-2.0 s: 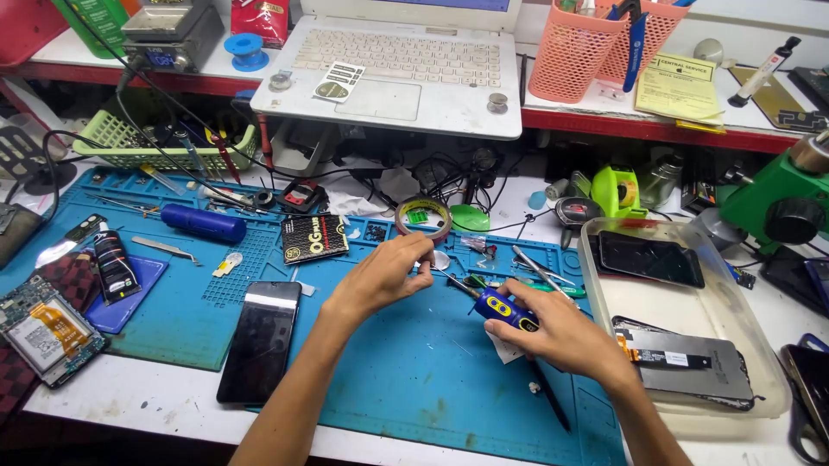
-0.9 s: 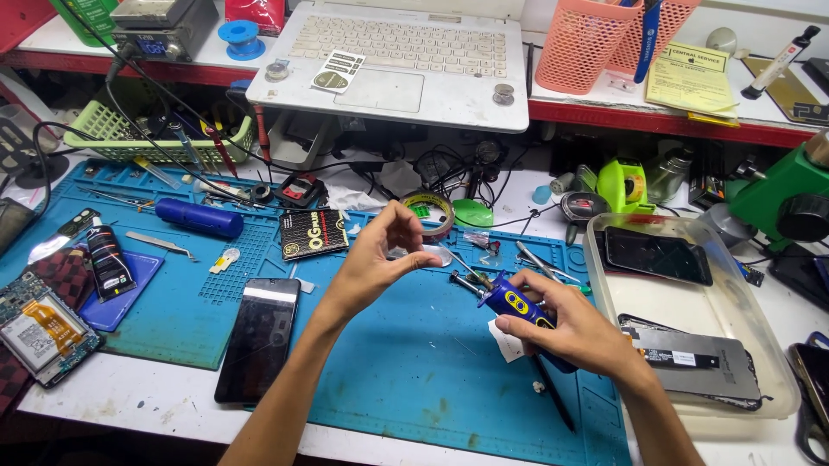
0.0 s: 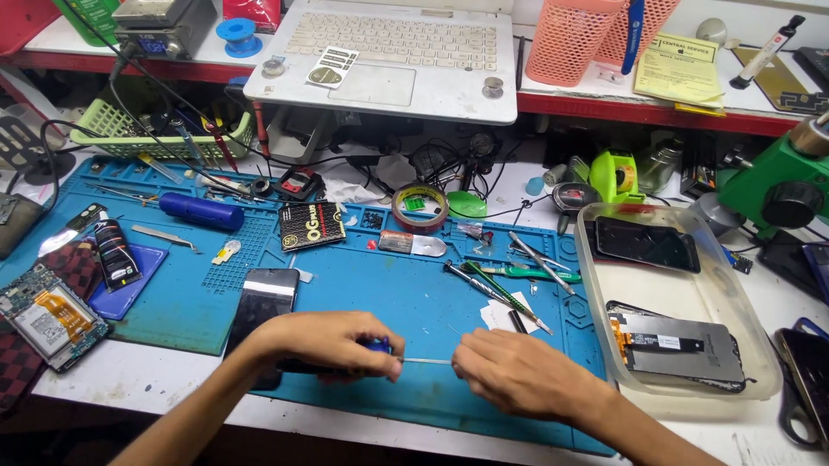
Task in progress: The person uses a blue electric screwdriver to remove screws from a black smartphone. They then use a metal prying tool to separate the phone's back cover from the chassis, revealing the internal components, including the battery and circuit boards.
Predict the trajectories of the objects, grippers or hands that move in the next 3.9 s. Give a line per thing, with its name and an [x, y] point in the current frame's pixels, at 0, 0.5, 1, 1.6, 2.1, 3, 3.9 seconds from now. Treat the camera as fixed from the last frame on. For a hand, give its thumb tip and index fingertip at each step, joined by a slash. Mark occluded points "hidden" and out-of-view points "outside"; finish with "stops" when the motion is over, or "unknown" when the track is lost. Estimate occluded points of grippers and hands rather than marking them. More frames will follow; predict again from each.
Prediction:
blue electric screwdriver: [363, 349] [242, 324] [302, 345] [345, 303] [369, 301] [381, 308] [390, 314]
left hand: [402, 373]/[380, 383] [279, 334]/[286, 344] [380, 347]/[348, 319] [429, 341]/[385, 297] [443, 360]/[404, 309] [455, 376]/[419, 323] [455, 384]/[429, 332]
right hand: [468, 372]/[470, 376] [478, 335]/[489, 345] [379, 235]/[367, 222] [421, 352]/[419, 330] [434, 376]/[440, 358] [441, 389]/[452, 362] [443, 396]/[453, 370]

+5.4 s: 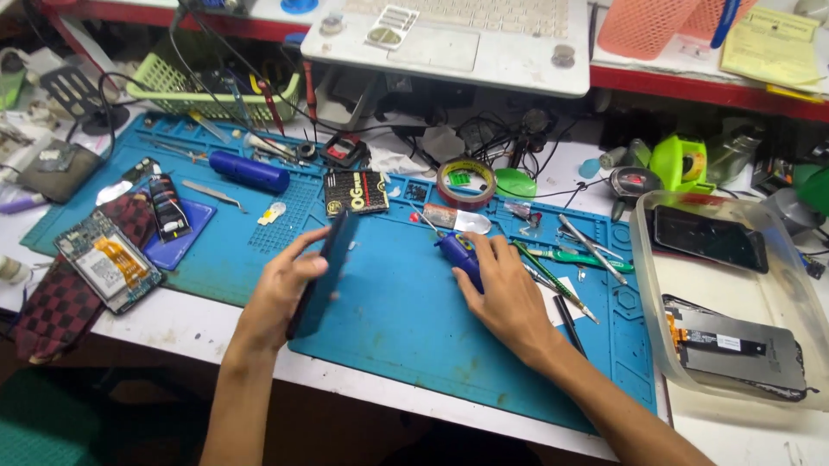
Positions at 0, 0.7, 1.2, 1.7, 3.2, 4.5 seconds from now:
blue electric screwdriver: [464, 260] [483, 280] stops
black smartphone: [324, 274] [417, 217] [427, 278] [433, 272] [428, 269] [425, 275]
left hand: [328, 263]/[336, 231] [405, 188]/[450, 233] [440, 239]/[458, 308] [452, 253]/[457, 268] [448, 261]/[458, 243] [447, 261]/[463, 255]

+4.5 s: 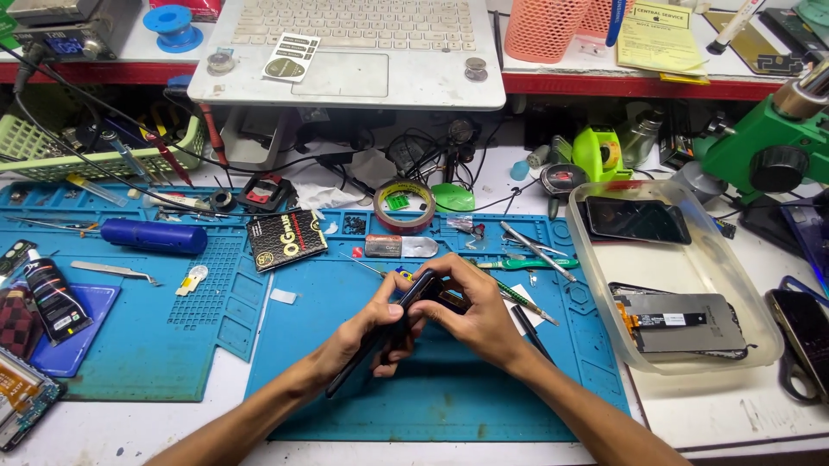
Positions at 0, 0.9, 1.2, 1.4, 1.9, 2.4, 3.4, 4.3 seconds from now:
black smartphone: [382, 331] [397, 309] [396, 314] [395, 314] [395, 313] [392, 312] [401, 320] [377, 303]
left hand: [403, 309]/[419, 293] [399, 278]/[439, 276] [398, 284]/[434, 261] [397, 284]/[434, 263] [396, 284]/[433, 268] [391, 281]/[430, 271] [411, 306]/[400, 223] [360, 262]/[362, 239]
right hand: [411, 307]/[413, 278] [639, 165]/[636, 173] [617, 157]/[628, 174] [612, 161]/[624, 170] [627, 174]/[624, 187] [630, 169]/[625, 182] [623, 168]/[621, 166] [404, 286]/[392, 240]

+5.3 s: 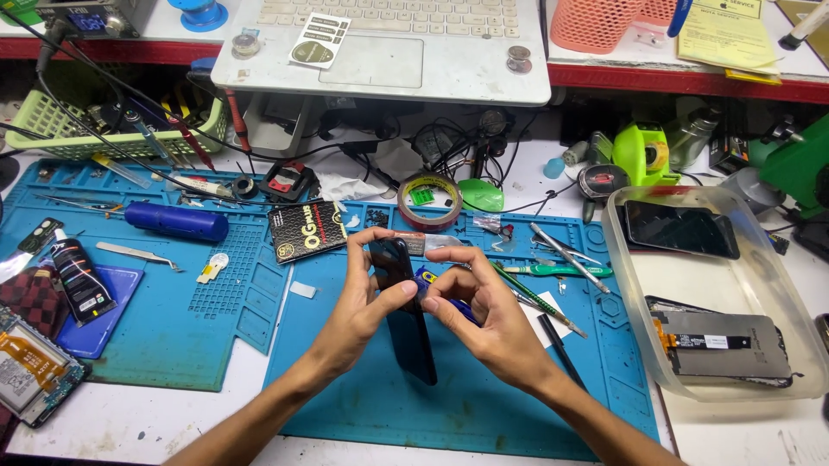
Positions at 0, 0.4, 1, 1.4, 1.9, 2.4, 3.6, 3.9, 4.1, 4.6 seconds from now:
black smartphone: [404, 311] [405, 312] [405, 311] [390, 303] [390, 309] [429, 303] [373, 270] [365, 263] [354, 259] [338, 257]
left hand: [410, 284]/[393, 238] [416, 283]/[396, 239] [418, 287]/[395, 241] [392, 260]/[378, 239] [394, 257]/[382, 232] [453, 330]/[427, 246] [386, 238]/[371, 223] [372, 229]/[363, 225] [358, 219]/[351, 224] [341, 215]/[335, 228]
right hand: [428, 303]/[425, 256] [425, 306]/[426, 256] [421, 307]/[428, 266] [409, 332]/[401, 282] [398, 344]/[399, 301] [447, 291]/[436, 279] [416, 331]/[402, 324] [417, 322]/[435, 349] [505, 238]/[505, 256] [504, 266]/[497, 263]

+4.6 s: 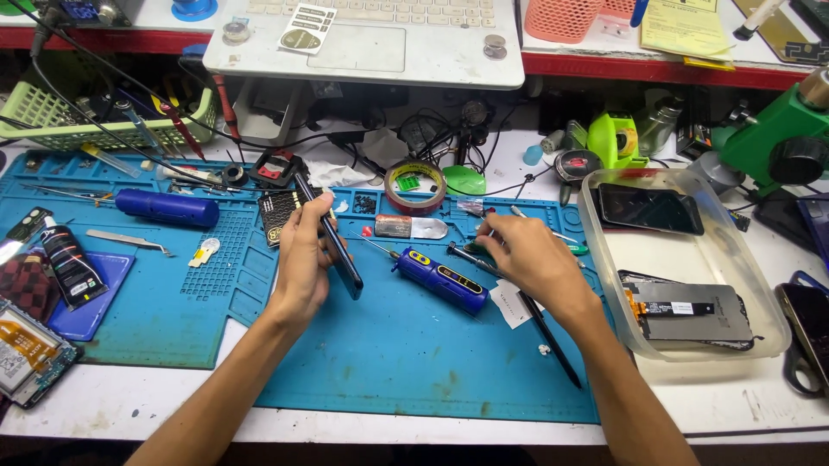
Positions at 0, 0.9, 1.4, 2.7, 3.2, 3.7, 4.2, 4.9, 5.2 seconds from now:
black smartphone: [329, 236] [348, 248] [349, 249] [150, 193] outside outside outside outside outside
left hand: [331, 193]/[325, 209] [365, 213]/[344, 210] [370, 210]/[346, 208] [71, 138]/[125, 173] outside unknown
right hand: [487, 242]/[480, 240] [464, 252]/[459, 248] [464, 241]/[462, 237] [160, 134]/[131, 109] outside unknown

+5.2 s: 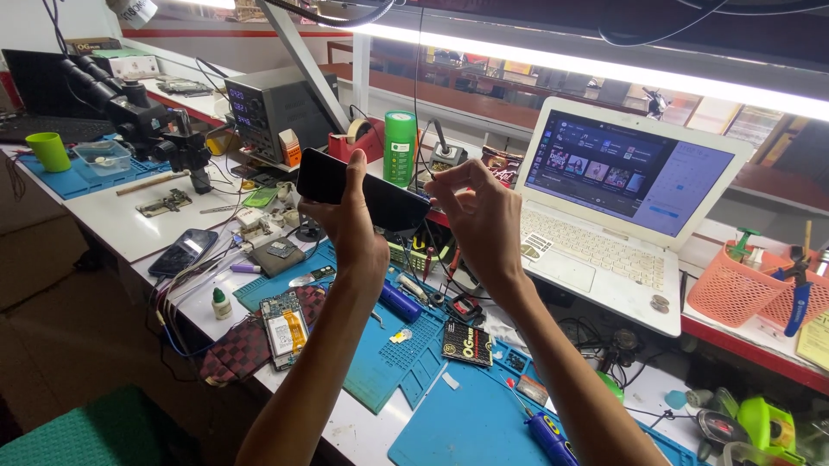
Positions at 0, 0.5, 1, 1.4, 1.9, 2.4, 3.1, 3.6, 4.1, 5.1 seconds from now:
black smartphone: [365, 193] [371, 189] [396, 236] [502, 364] [554, 384] [554, 393] [545, 394] [543, 385] [565, 439] [641, 459]
small thin metal prying blade: hidden hidden hidden hidden hidden hidden [575, 436] [581, 428] [578, 416] [653, 446]
left hand: [365, 151]/[315, 178] [366, 146]/[322, 174] [397, 212]/[360, 231] [521, 347]/[485, 331] [582, 382]/[545, 335] [577, 394]/[550, 344] [561, 392]/[542, 351] [542, 353]/[554, 381] [564, 386]/[568, 393] [655, 446]/[658, 435]
right hand: [430, 186]/[433, 180] [426, 185]/[430, 183] [472, 234]/[477, 203] [523, 400]/[529, 377] [570, 427]/[565, 422] [571, 439]/[568, 434] [582, 436]/[571, 434] [585, 426]/[581, 427] [579, 417]/[580, 409] [813, 455]/[809, 452]

